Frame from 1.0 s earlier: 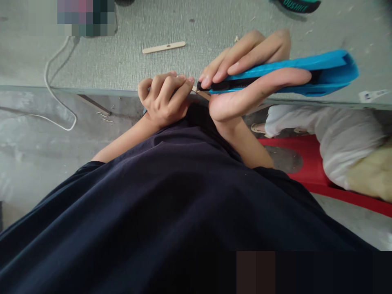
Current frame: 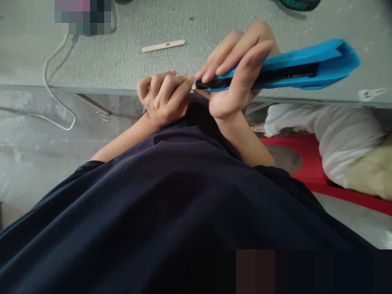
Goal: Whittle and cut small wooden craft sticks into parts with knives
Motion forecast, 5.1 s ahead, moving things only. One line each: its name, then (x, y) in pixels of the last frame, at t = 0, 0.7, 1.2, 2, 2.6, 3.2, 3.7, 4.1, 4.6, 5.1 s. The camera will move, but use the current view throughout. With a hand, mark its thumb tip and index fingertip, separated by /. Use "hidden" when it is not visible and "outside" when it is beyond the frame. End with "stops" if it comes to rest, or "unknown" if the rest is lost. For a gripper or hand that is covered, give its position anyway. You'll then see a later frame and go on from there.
blue utility knife: (277, 72) (276, 83) (276, 89) (290, 78) (285, 58) (285, 58) (286, 56) (288, 49) (284, 44) (277, 73)
right hand: (262, 28)/(216, 71) (299, 47)/(225, 82) (321, 69)/(224, 87) (325, 38)/(238, 68) (295, 36)/(222, 62) (283, 50)/(219, 65) (294, 40)/(224, 63) (287, 35)/(223, 63) (250, 25)/(213, 65) (271, 26)/(217, 79)

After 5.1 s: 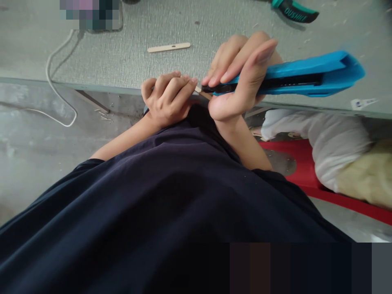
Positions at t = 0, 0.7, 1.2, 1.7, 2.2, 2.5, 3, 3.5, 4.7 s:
blue utility knife: (283, 78) (289, 79) (288, 88) (220, 94) (258, 52) (350, 16) (315, 29) (299, 47) (300, 46)
wooden craft stick: (198, 90) (197, 90) (196, 90) (193, 78) (199, 80) (199, 77) (207, 88) stops
left hand: (197, 100)/(191, 85) (195, 102)/(190, 83) (196, 102)/(190, 84) (189, 100)/(187, 75) (196, 111)/(211, 95) (201, 106)/(200, 67) (201, 108)/(199, 78) (199, 105)/(198, 80) (200, 104)/(199, 81)
right hand: (282, 33)/(223, 82) (283, 41)/(233, 83) (229, 60)/(203, 82) (215, 87)/(207, 90) (227, 44)/(221, 69) outside/(255, 40) (348, 3)/(230, 58) (307, 33)/(224, 66) (297, 43)/(220, 65)

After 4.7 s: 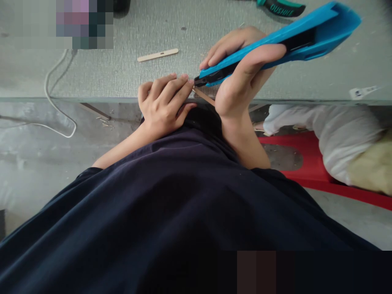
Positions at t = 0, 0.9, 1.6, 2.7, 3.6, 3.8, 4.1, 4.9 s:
blue utility knife: (276, 49) (277, 46) (278, 46) (270, 59) (266, 68) (262, 74) (262, 79) (262, 85)
right hand: (270, 48)/(205, 71) (281, 38)/(207, 70) (281, 34)/(207, 69) (235, 35)/(205, 70) (224, 37)/(208, 77) (223, 41)/(211, 81) (227, 39)/(210, 80) (232, 46)/(209, 85)

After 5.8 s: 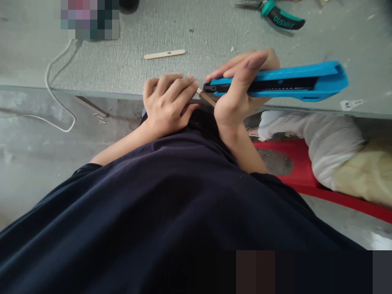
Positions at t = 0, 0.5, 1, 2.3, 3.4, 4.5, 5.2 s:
blue utility knife: (276, 84) (285, 81) (279, 71) (240, 65) (219, 68) (217, 91) (215, 91)
wooden craft stick: (202, 93) (200, 96) (193, 95) (188, 39) (198, 29) (199, 32) (200, 33)
left hand: (199, 108)/(197, 89) (196, 110)/(193, 90) (181, 94)/(176, 97) (197, 10)/(190, 36) (203, 27)/(196, 57) (194, 46)/(199, 60) (202, 40)/(199, 57)
right hand: (266, 53)/(223, 83) (324, 76)/(247, 68) (325, 66)/(236, 65) (225, 34)/(219, 23) (206, 41)/(209, 33) (200, 36)/(205, 68) (196, 41)/(202, 67)

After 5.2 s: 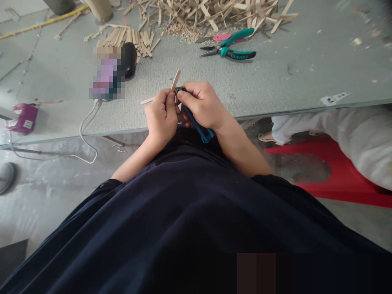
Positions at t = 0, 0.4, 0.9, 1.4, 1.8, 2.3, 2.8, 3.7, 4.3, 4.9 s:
blue utility knife: (194, 117) (194, 118) (200, 121) (197, 116) (197, 117) (214, 123) (195, 121) stops
wooden craft stick: (173, 85) (173, 86) (177, 91) (183, 81) (182, 83) (171, 87) (177, 86) stops
left hand: (174, 89)/(178, 97) (173, 94)/(177, 99) (174, 98)/(177, 107) (176, 92)/(180, 97) (178, 92)/(180, 100) (172, 88)/(173, 103) (173, 90)/(176, 99) (175, 92)/(175, 103) stops
right hand: (170, 91)/(180, 104) (171, 91)/(181, 108) (176, 98)/(185, 113) (178, 86)/(183, 101) (182, 87)/(183, 101) (192, 91)/(192, 102) (174, 93)/(179, 105) (173, 95)/(181, 107) (178, 96)/(181, 109) (175, 96)/(179, 106)

